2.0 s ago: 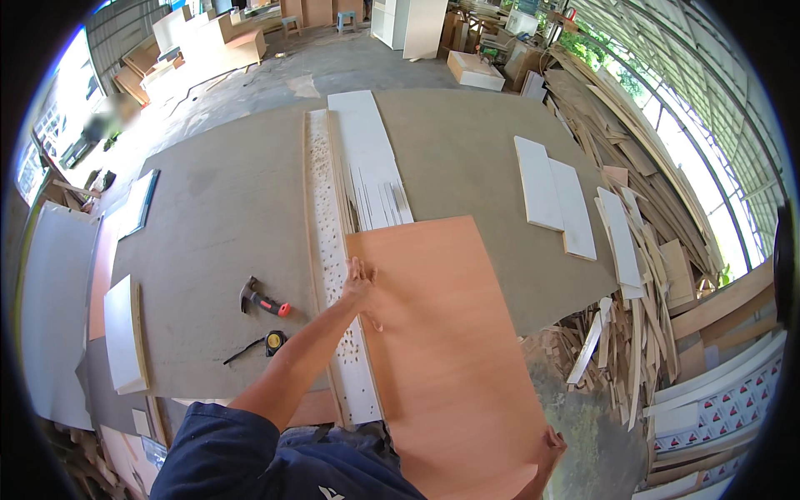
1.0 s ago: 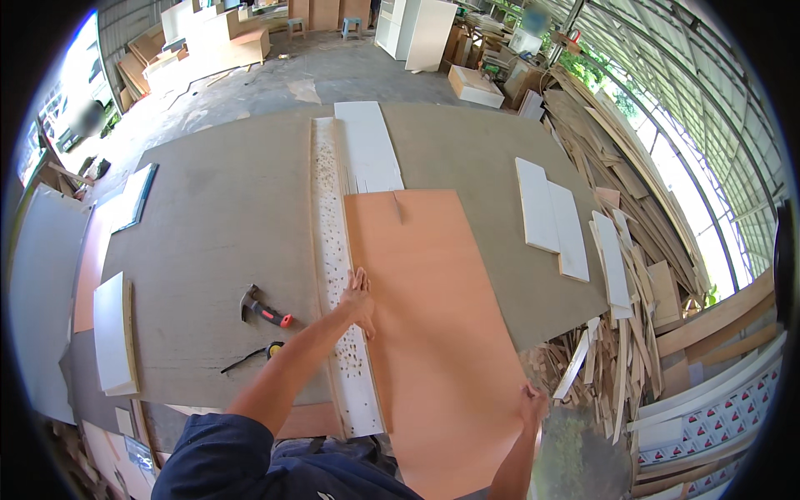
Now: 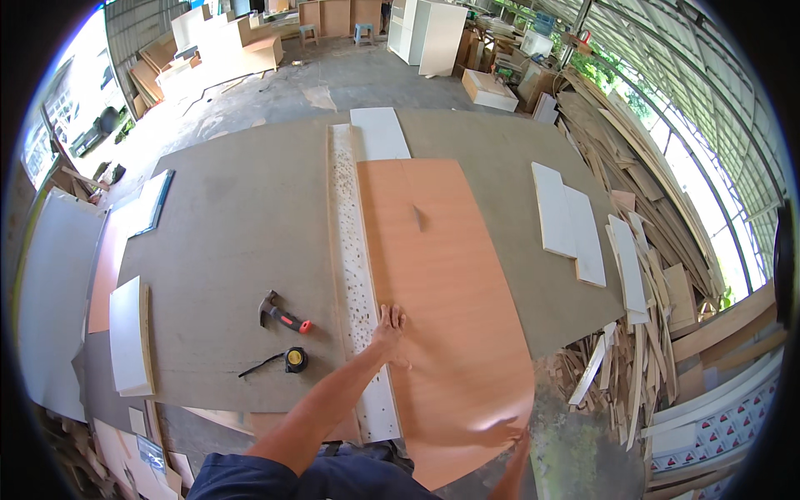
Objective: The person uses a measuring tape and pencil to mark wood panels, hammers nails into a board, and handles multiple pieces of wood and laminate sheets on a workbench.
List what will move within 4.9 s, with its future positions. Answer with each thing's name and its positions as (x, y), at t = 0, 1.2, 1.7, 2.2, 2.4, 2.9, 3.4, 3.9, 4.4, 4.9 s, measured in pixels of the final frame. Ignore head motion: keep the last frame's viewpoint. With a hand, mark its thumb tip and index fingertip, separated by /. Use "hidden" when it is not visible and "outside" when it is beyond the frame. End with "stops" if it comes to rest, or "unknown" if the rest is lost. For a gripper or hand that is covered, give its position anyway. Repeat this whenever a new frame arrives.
orange laminate sheet: (444, 300) (436, 306) (432, 274) (416, 237) (415, 221) (407, 197) (398, 178) (395, 168) (457, 163) (493, 221)
wide orange laminate strip: hidden hidden hidden hidden hidden hidden hidden hidden (372, 156) (262, 146)
left hand: (397, 369)/(388, 315) (391, 366)/(384, 309) (393, 346)/(382, 294) (410, 366)/(396, 318) (409, 370)/(399, 325) (395, 326)/(388, 296) (387, 274)/(378, 254) (382, 249)/(373, 231) (369, 192)/(370, 182) (185, 178)/(189, 167)
right hand: (519, 423)/(518, 424) (520, 471)/(514, 474) (518, 434)/(515, 438) (497, 363)/(493, 365) (490, 340)/(486, 343) (474, 293)/(470, 297) (458, 251)/(457, 257) (450, 228)/(449, 234) (517, 227)/(512, 231) (555, 356)/(551, 359)

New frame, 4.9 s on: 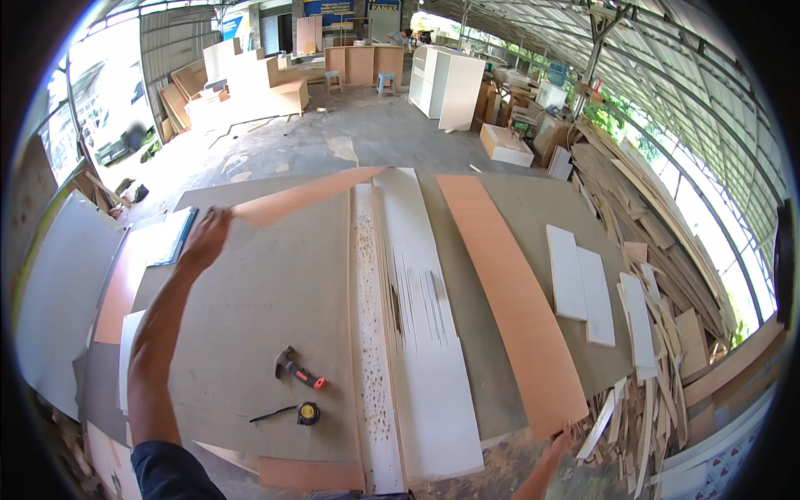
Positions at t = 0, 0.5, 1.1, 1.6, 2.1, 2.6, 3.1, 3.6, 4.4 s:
orange laminate sheet: (515, 287) (528, 351) (563, 425) (528, 451) (506, 461) (434, 430) (442, 429) (433, 418) (437, 426)
wide orange laminate strip: (294, 197) (247, 298) (241, 312) stops
left hand: (218, 225)/(222, 214) (173, 418)/(174, 402) (477, 430)/(501, 446) (506, 441)/(513, 431) outside (404, 494)/(403, 495) (407, 397)/(406, 371) (408, 399)/(403, 352) (406, 402)/(402, 352)
right hand: (568, 419)/(563, 421) outside/(564, 492) outside outside outside (479, 477)/(494, 462) (483, 477)/(495, 462) (476, 469)/(486, 453) outside

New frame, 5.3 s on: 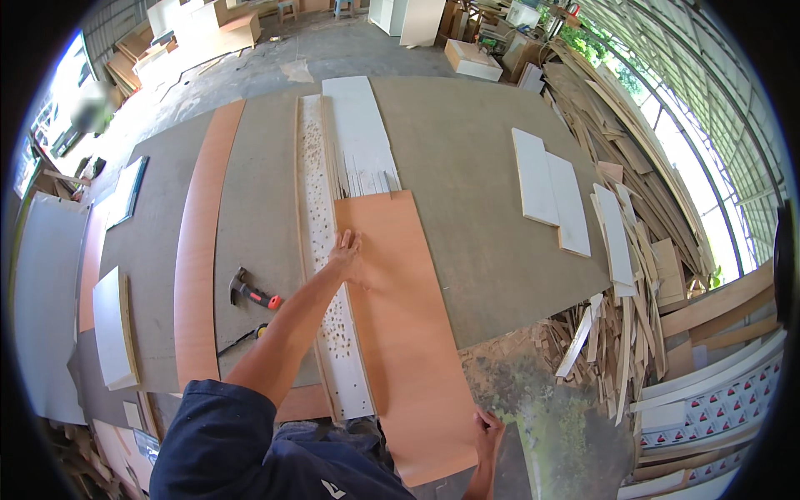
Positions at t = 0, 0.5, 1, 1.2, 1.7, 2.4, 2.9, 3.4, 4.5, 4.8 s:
orange laminate sheet: (405, 331) (395, 294) (398, 268) (394, 267) (394, 245) (387, 231) (378, 191) (377, 191) (366, 153) (365, 146)
left hand: (364, 291)/(359, 241) (365, 307)/(362, 261) (387, 323)/(380, 270) (384, 324)/(376, 273) (383, 316)/(371, 267) (390, 330)/(378, 277) (392, 330)/(389, 281) (386, 345)/(381, 287) (370, 241)/(365, 230) (368, 224)/(364, 212)
right hand: (477, 415)/(479, 408) (459, 347)/(460, 344) (449, 312)/(453, 304) (461, 356)/(464, 349) (452, 315)/(457, 322) (463, 353)/(465, 347) (446, 270)/(451, 273) (453, 324)/(456, 309) (424, 222)/(425, 216) (419, 206)/(420, 201)

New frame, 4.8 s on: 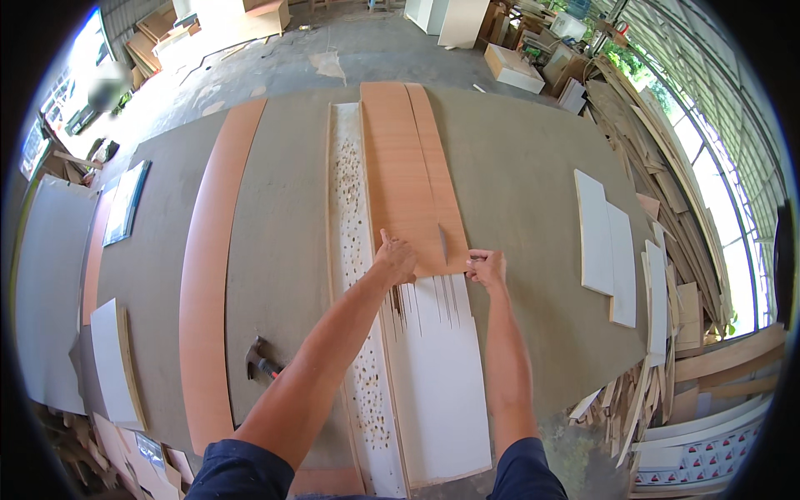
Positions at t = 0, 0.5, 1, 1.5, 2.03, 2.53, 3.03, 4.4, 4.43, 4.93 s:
orange laminate sheet: (410, 175) (403, 161) (310, 98) (204, 253) (201, 278) (196, 285) stops
narrow orange laminate strip: hidden (470, 180) (514, 259) (518, 309) (513, 357) (506, 414) (577, 346) (587, 283) stops
left hand: (410, 280)/(407, 263) (414, 251)/(413, 242) (229, 134)/(237, 109) (141, 402)/(136, 384) (209, 443)/(209, 428) (420, 483)/(424, 472) (506, 450)/(501, 440) (497, 432)/(496, 430) (495, 437)/(494, 434) (479, 472)/(478, 467)
right hand: (470, 260)/(472, 253) (508, 270)/(504, 271) (541, 400)/(538, 402) (519, 441)/(515, 442) (518, 459)/(513, 458) (495, 488)/(499, 477) (544, 434)/(545, 428) (610, 349)/(612, 347) (609, 348)/(611, 347) (575, 382)/(571, 385)

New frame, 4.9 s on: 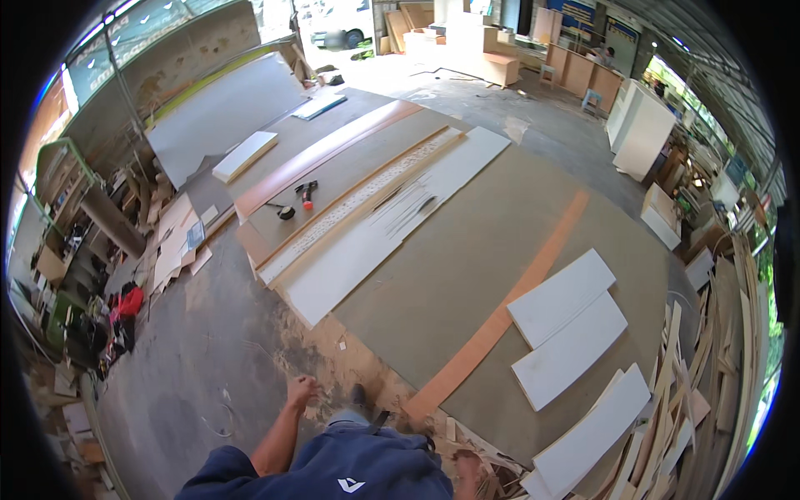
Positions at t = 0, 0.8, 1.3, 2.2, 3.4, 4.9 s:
orange laminate sheet: (325, 147) (325, 147) (325, 147) (325, 147) (308, 156) (270, 141)
wide orange laminate strip: (330, 154) (330, 154) (330, 154) (330, 154) (314, 161) (273, 144)
long white board with saw cuts: (394, 221) (393, 230) (417, 230) (501, 279) (502, 292) (502, 292)
claw hammer with red and black handle: (306, 194) (306, 194) (306, 194) (306, 194) (318, 211) (334, 328)
left hand: (312, 380)/(316, 381) (270, 326)/(275, 327) (260, 292)/(266, 292) (290, 210)/(279, 202) (292, 200)/(284, 183) (305, 237)/(309, 226)
right hand: (459, 450)/(456, 452) (347, 325)/(344, 327) (395, 320)/(395, 319) (451, 415)/(460, 420) (319, 226)/(330, 219) (334, 331)/(344, 340)

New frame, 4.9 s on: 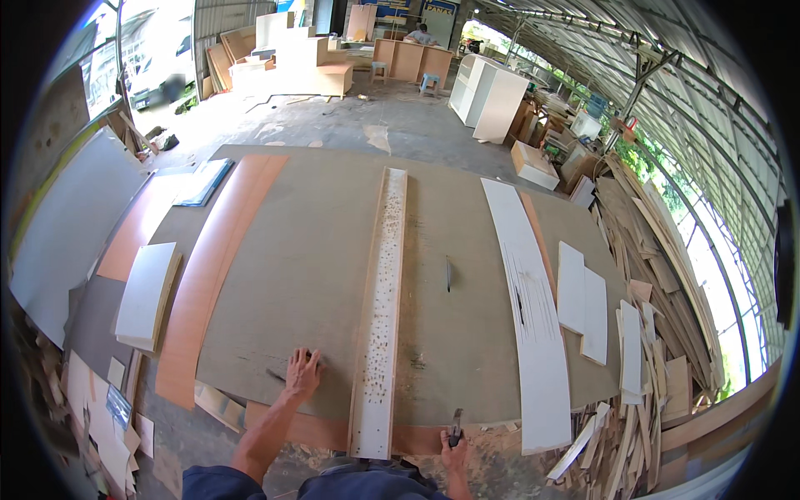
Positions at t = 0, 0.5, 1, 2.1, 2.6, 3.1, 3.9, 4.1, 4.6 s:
long wooden guide fence with nail holes: (384, 306) (384, 306) (367, 297) (357, 305) (356, 306) (347, 301) (342, 340) (337, 341) (321, 318)
claw hammer with red and black handle: (455, 431) (459, 429) (413, 426) (382, 357) (384, 359) (369, 375) (370, 314) (387, 317) (382, 350)
black and yellow tape measure: (308, 362) (259, 345) stops
left hand: (323, 369)/(317, 354) (318, 355)/(298, 341) (363, 388)/(344, 365) (343, 373)/(340, 373) (344, 373)/(335, 372) (335, 400)/(318, 371) outside/(290, 477) outside/(290, 479) (296, 444)/(290, 410)
right hand: (442, 432)/(449, 432) (442, 438)/(449, 439) (403, 436)/(398, 427) (382, 350)/(377, 354) (386, 356)/(391, 355) (365, 362)/(361, 366) (382, 307)/(384, 305) (391, 308)/(390, 309) (383, 342)/(382, 344)

